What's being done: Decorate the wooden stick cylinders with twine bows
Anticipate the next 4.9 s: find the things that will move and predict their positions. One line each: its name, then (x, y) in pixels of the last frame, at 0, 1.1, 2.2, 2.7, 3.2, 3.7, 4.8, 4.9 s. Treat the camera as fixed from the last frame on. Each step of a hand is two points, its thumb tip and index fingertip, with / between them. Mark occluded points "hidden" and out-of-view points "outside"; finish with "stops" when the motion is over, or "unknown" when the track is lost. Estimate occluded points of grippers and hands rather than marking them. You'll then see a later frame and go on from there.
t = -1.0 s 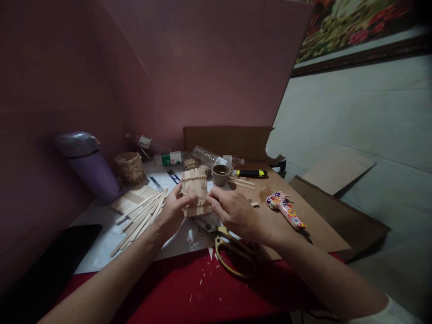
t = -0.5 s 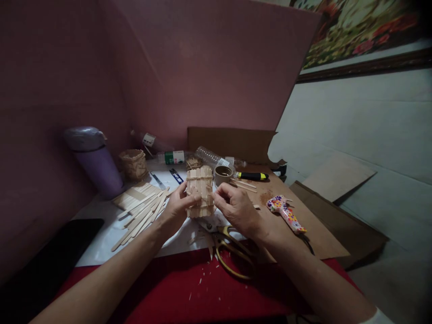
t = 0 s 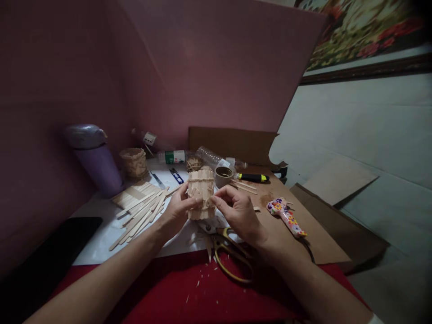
short piece of twine: (207, 198) (209, 197) (215, 194) (215, 194) (214, 202) (212, 197) (209, 192) (207, 190)
left hand: (204, 197)/(203, 184) (206, 198)/(204, 184) (204, 195)/(203, 184) (203, 195)/(203, 184) (202, 194)/(202, 184) (201, 192)/(202, 182) (191, 193)/(204, 186) (188, 192)/(202, 184)
right hand: (213, 197)/(215, 202) (219, 198)/(215, 200) (223, 190)/(222, 195) (224, 193)/(223, 198) (221, 193)/(222, 206) (221, 197)/(217, 200) (224, 191)/(222, 196) (225, 189)/(223, 195)

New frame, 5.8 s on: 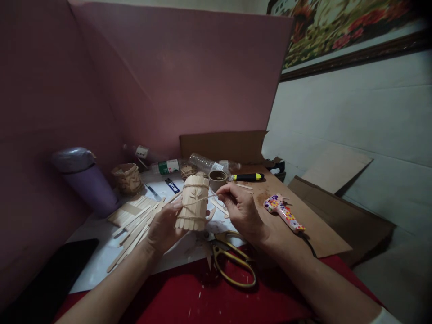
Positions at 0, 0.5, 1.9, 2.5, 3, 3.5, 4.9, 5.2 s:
short piece of twine: (204, 198) (205, 202) (203, 208) (208, 202) (202, 203) (201, 208) stops
left hand: (184, 205)/(199, 191) (192, 205)/(199, 193) (200, 208)/(187, 186) (193, 201)/(196, 193) (192, 202)/(195, 192) (196, 203)/(196, 193) (194, 203)/(198, 195) (198, 202)/(191, 189)
right hand: (220, 194)/(218, 199) (215, 201)/(214, 205) (203, 212)/(208, 209) (213, 202)/(214, 203) (210, 201)/(207, 203) (207, 208)/(210, 212) (208, 204)/(210, 206) (205, 211)/(206, 201)

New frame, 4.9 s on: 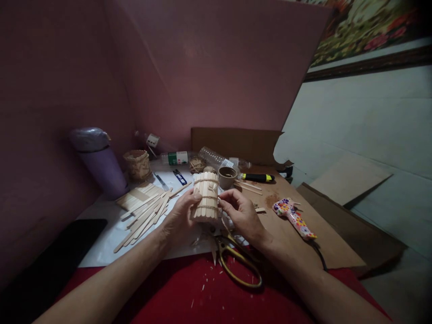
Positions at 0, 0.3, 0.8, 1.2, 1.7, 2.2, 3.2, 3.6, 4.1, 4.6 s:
wooden stick cylinder with twine bands: (206, 196) (207, 196) (210, 197) (209, 196) (213, 198) (214, 200) (220, 195) stops
wooden stick cylinder with twine bands: (138, 166) (138, 166) (138, 166) (138, 166) (138, 166) (142, 169) (185, 159) (184, 162) (184, 159) (184, 157)
left hand: (205, 195)/(208, 188) (210, 195)/(201, 181) (214, 198)/(202, 182) (215, 196)/(203, 181) (208, 188)/(204, 181) (149, 163)/(148, 159) (180, 151)/(179, 148) (180, 151)/(180, 150) (180, 150)/(181, 148) (178, 150)/(178, 147)
right hand: (219, 198)/(219, 201) (216, 204)/(215, 195) (215, 199)/(209, 195) (217, 199)/(211, 198) (217, 198)/(212, 196) (220, 195)/(212, 198) (228, 192)/(213, 193) stops

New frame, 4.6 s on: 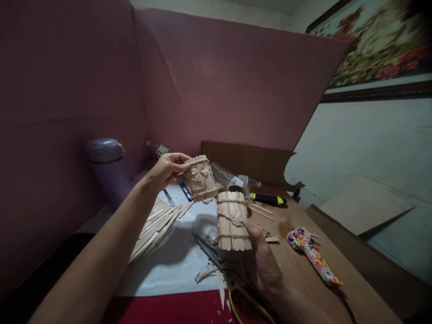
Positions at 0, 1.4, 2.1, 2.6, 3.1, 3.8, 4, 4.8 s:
wooden stick cylinder with twine bands: (233, 221) (237, 230) (237, 229) (236, 229) (236, 229) (241, 216) stops
wooden stick cylinder with twine bands: (200, 178) (185, 175) (163, 160) (152, 177) (151, 177) stops
short piece of twine: (232, 221) (233, 228) (232, 227) (232, 227) (232, 227) (237, 216) (236, 212) hidden
left hand: (193, 168)/(192, 164) (169, 170)/(172, 157) (160, 162)/(161, 155) (160, 171)/(157, 169) (161, 171)/(157, 170) (230, 173)/(218, 162) (224, 184)/(218, 190) (219, 214)/(226, 215)
right hand: (242, 220)/(227, 216) (251, 224)/(232, 213) (251, 227)/(235, 226) (251, 226)/(234, 218) (251, 224)/(231, 212) (255, 219)/(239, 207) (258, 218)/(240, 207) (255, 220)/(237, 220)

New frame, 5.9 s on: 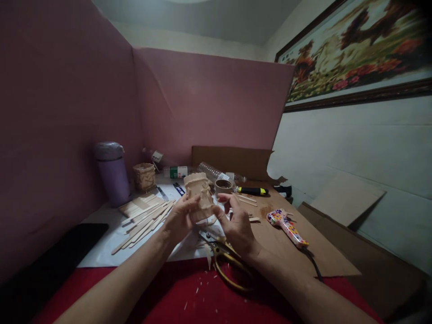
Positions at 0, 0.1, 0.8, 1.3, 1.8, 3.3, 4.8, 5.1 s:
wooden stick cylinder with twine bands: (199, 197) (197, 194) (194, 191) (196, 194) (198, 200) (199, 202) (205, 203) (206, 204)
short piece of twine: (211, 203) (215, 213) (208, 214) (211, 215) (220, 203) (217, 213) hidden hidden
left hand: (203, 197)/(204, 186) (198, 195)/(200, 183) (194, 193)/(196, 182) (196, 193)/(200, 187) (197, 195)/(202, 189) (191, 195)/(206, 191) (208, 202)/(205, 191) (206, 198)/(205, 187)
right hand: (215, 205)/(217, 199) (220, 201)/(218, 206) (209, 209)/(211, 218) (215, 206)/(217, 210) (231, 192)/(232, 195) (224, 202)/(220, 198) (202, 223)/(212, 202) (202, 220)/(211, 201)

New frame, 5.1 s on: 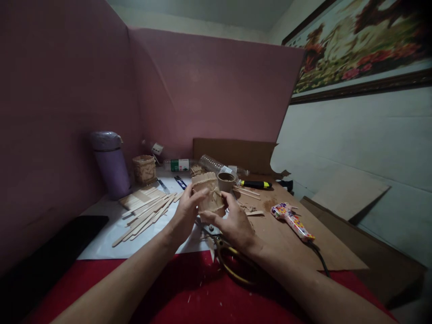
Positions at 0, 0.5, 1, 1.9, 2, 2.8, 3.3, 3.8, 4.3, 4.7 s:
wooden stick cylinder with twine bands: (209, 196) (211, 193) (203, 197) (200, 192) stops
short piece of twine: hidden hidden hidden (215, 200) (214, 200) (221, 207) (215, 212) (211, 205) (211, 206) (213, 209)
left hand: (208, 190)/(208, 179) (199, 182)/(208, 180) (197, 181)/(200, 181) (199, 181)/(188, 171) (191, 176)/(183, 170) (225, 215)/(223, 229) (215, 210)/(217, 218) (205, 205)/(208, 209) (204, 204)/(205, 207) (194, 179)/(179, 169)
right hand: (204, 212)/(213, 194) (223, 200)/(209, 200) unknown

